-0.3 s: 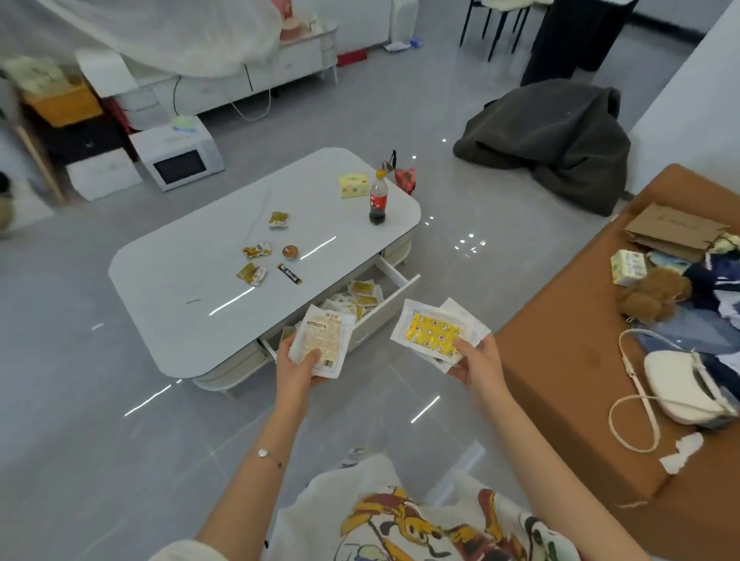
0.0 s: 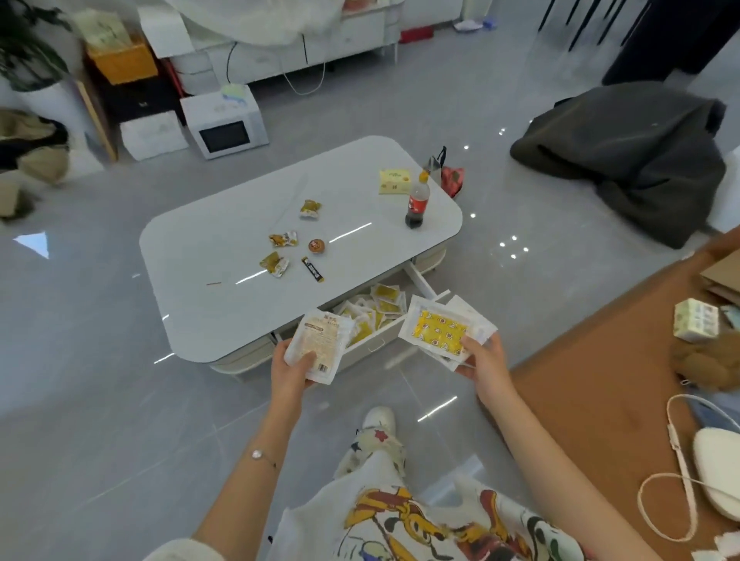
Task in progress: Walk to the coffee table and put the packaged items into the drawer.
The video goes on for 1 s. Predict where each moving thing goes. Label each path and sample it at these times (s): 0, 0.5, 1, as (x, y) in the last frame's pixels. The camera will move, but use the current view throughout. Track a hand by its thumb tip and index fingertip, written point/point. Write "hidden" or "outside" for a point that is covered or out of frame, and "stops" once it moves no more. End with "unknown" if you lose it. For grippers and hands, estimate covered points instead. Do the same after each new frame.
bunch of white and beige packets: (319, 344) (311, 301) (322, 327)
bunch of white and yellow packets: (443, 331) (420, 272) (392, 292)
left hand: (313, 357)/(302, 343) (309, 310)/(298, 303) (322, 334)/(313, 333)
right hand: (461, 340)/(470, 325) (434, 274)/(439, 261) (402, 292)/(402, 282)

